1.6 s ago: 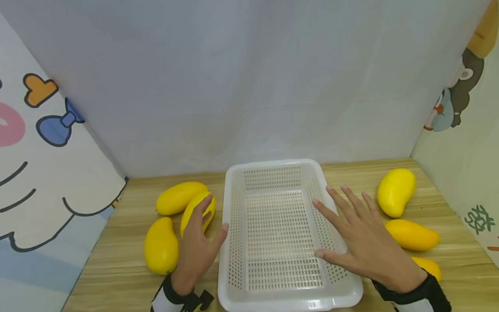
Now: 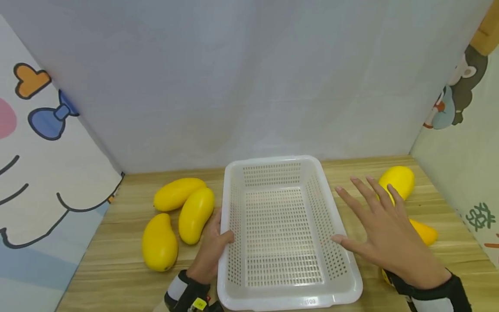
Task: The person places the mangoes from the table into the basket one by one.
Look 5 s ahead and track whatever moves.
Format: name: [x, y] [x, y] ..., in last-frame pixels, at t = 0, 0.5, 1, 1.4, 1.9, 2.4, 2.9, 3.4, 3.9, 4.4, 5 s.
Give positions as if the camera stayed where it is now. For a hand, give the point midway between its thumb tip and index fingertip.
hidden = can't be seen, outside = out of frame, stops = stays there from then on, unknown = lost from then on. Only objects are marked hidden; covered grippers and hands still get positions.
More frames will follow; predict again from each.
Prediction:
small yellow mango: [388, 276] [388, 276] [388, 276] [388, 276] [388, 276] [388, 276] [388, 276] [408, 274] [404, 272] [402, 270] [401, 267]
right hand: [330, 211] [365, 217] [374, 223] [376, 233] [370, 247] [369, 254] [370, 263] [370, 259] [366, 258] [367, 260] [369, 256]

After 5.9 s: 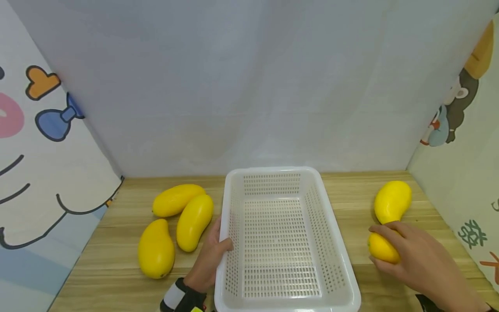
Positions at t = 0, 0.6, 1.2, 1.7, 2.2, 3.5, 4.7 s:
small yellow mango: [392, 248] [373, 227] [348, 214] [333, 205] [310, 197] [267, 187] [256, 191]
right hand: [361, 240] [345, 223] [321, 209] [308, 202] [289, 194] [249, 188] [240, 190]

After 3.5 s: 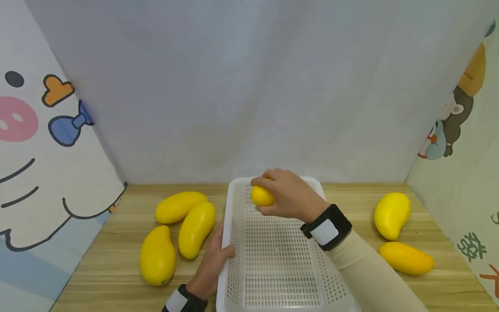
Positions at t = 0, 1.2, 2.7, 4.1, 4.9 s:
small yellow mango: [270, 194] [258, 199] [259, 211] stops
right hand: [252, 195] [242, 197] [244, 208] [242, 213] [239, 205]

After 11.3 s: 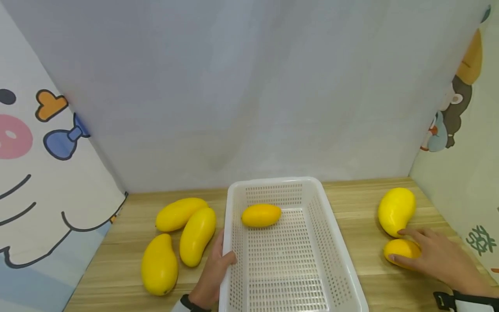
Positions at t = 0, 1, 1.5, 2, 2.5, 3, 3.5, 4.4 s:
long orange-yellow mango: [412, 255] [409, 252] [408, 251] [407, 250] [407, 246] [404, 243] [398, 242] [390, 233]
right hand: [384, 240] [383, 246] [383, 247] [382, 247] [382, 243] [379, 242] [375, 238] [368, 230]

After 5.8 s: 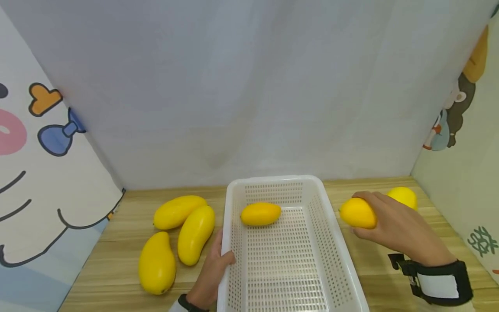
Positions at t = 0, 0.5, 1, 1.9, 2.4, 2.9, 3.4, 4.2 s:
long orange-yellow mango: [367, 215] [358, 208] [346, 203] [305, 201] [297, 202] [291, 210] [291, 216] [292, 219]
right hand: [343, 210] [335, 204] [324, 200] [289, 200] [282, 200] [279, 209] [280, 215] [283, 217]

